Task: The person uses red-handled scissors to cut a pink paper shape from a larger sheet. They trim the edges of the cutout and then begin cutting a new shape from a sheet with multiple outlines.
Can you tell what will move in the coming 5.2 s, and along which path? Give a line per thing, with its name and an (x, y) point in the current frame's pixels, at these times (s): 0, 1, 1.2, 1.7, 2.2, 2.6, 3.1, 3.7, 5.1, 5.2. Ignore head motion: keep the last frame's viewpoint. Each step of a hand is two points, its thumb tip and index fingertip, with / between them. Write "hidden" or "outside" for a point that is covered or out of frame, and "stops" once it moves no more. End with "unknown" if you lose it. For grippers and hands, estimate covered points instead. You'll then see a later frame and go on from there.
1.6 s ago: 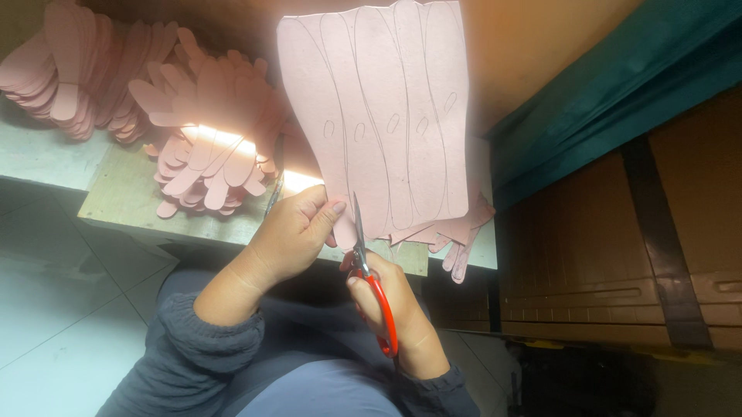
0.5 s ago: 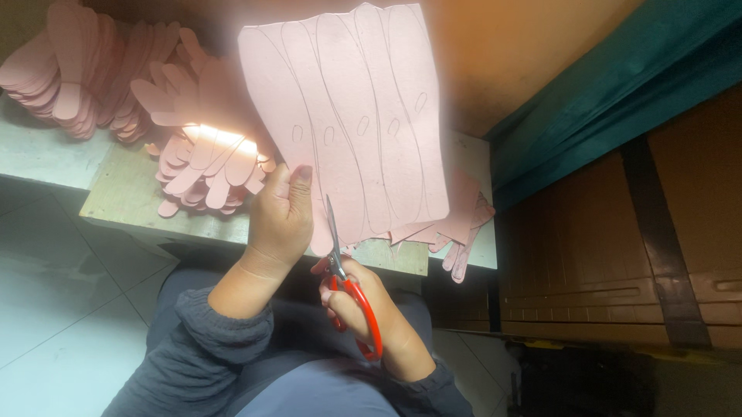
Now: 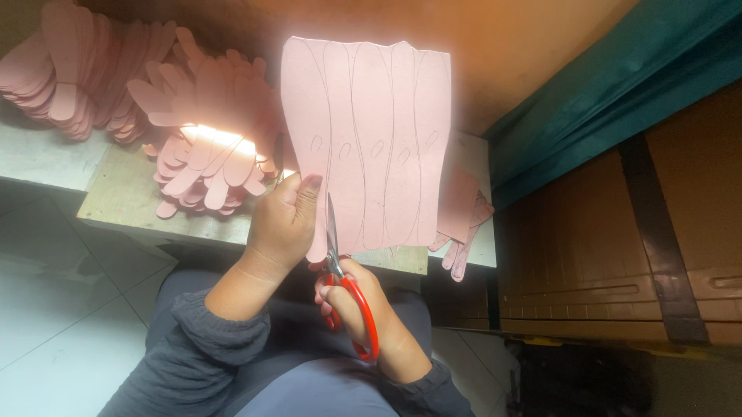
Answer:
red-handled scissors: (336, 271) (348, 278) (351, 276) (349, 271) (354, 259) (355, 244) (355, 258) (339, 249) (326, 276) (327, 272)
pink sheet with drawn outlines: (369, 146) (366, 155) (361, 153) (359, 147) (399, 114) (396, 89) (374, 107) (333, 101) (323, 106) (337, 113)
left hand: (318, 179)/(310, 197) (325, 187)/(325, 205) (325, 190)/(330, 194) (320, 186)/(320, 199) (337, 162)/(330, 183) (336, 146)/(326, 163) (326, 163)/(321, 177) (291, 155)/(294, 180) (269, 152)/(261, 170) (283, 156)/(271, 176)
right hand: (327, 288)/(312, 271) (329, 287)/(326, 287) (331, 292)/(326, 289) (330, 293)/(330, 288) (325, 280)/(324, 268) (327, 261)/(328, 257) (331, 279)/(325, 271) (323, 264)/(329, 260) (341, 300)/(324, 305) (342, 288)/(320, 300)

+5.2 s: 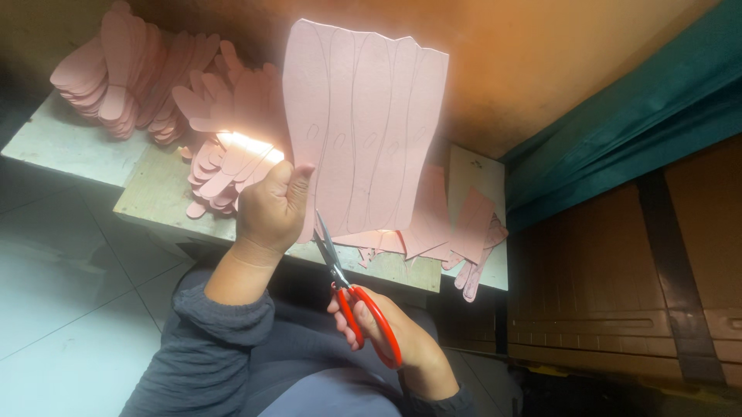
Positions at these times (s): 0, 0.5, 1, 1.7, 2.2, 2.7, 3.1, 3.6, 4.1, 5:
red-handled scissors: (342, 283) (345, 272) (361, 280) (369, 288) (374, 284) (371, 280) (369, 282) (374, 300) (379, 295) (357, 289)
pink sheet with drawn outlines: (364, 130) (394, 144) (417, 153) (431, 164) (426, 156) (422, 157) (395, 158) (404, 178) (398, 171) (381, 177)
left hand: (310, 167)/(295, 185) (339, 180)/(325, 196) (354, 198)/(339, 214) (369, 213)/(356, 222) (369, 211)/(357, 217) (367, 208)/(357, 219) (347, 194)/(341, 207) (351, 198)/(353, 196) (349, 197)/(350, 196) (335, 187)/(331, 198)
right hand: (356, 299)/(332, 309) (356, 295)/(325, 292) (349, 291)/(336, 291) (355, 292)/(345, 306) (359, 290)/(352, 299) (361, 287)/(353, 299) (359, 292)/(354, 303) (352, 306)/(346, 314) (355, 302)/(357, 313) (341, 299)/(333, 302)

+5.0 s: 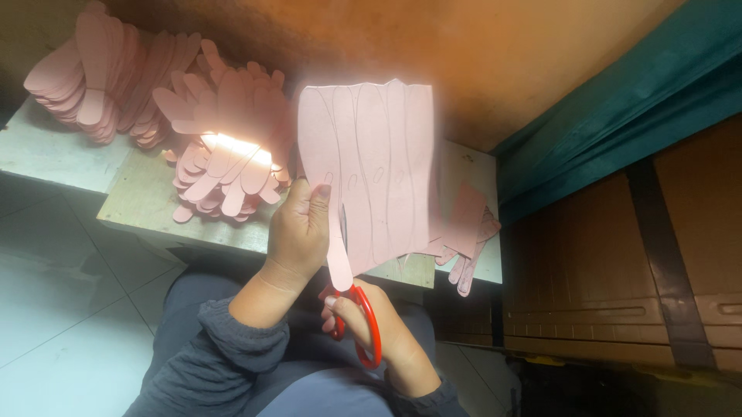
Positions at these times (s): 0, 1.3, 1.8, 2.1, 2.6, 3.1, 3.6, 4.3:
pink sheet with drawn outlines: (371, 174) (352, 169) (360, 177) (377, 182) (381, 177) (386, 177) (384, 178) (353, 178)
left hand: (324, 186)/(321, 197) (307, 179)/(300, 192) (313, 186)/(297, 201) (327, 193)/(321, 204) (329, 195)/(326, 201) (335, 203)/(334, 209) (337, 199)/(335, 216) (296, 178)/(301, 165)
right hand: (335, 298)/(327, 301) (347, 296)/(345, 324) (348, 294)/(341, 327) (351, 285)/(332, 310) (335, 295)/(329, 308) (327, 290)/(325, 300) (334, 285)/(331, 300) (323, 299)/(328, 309)

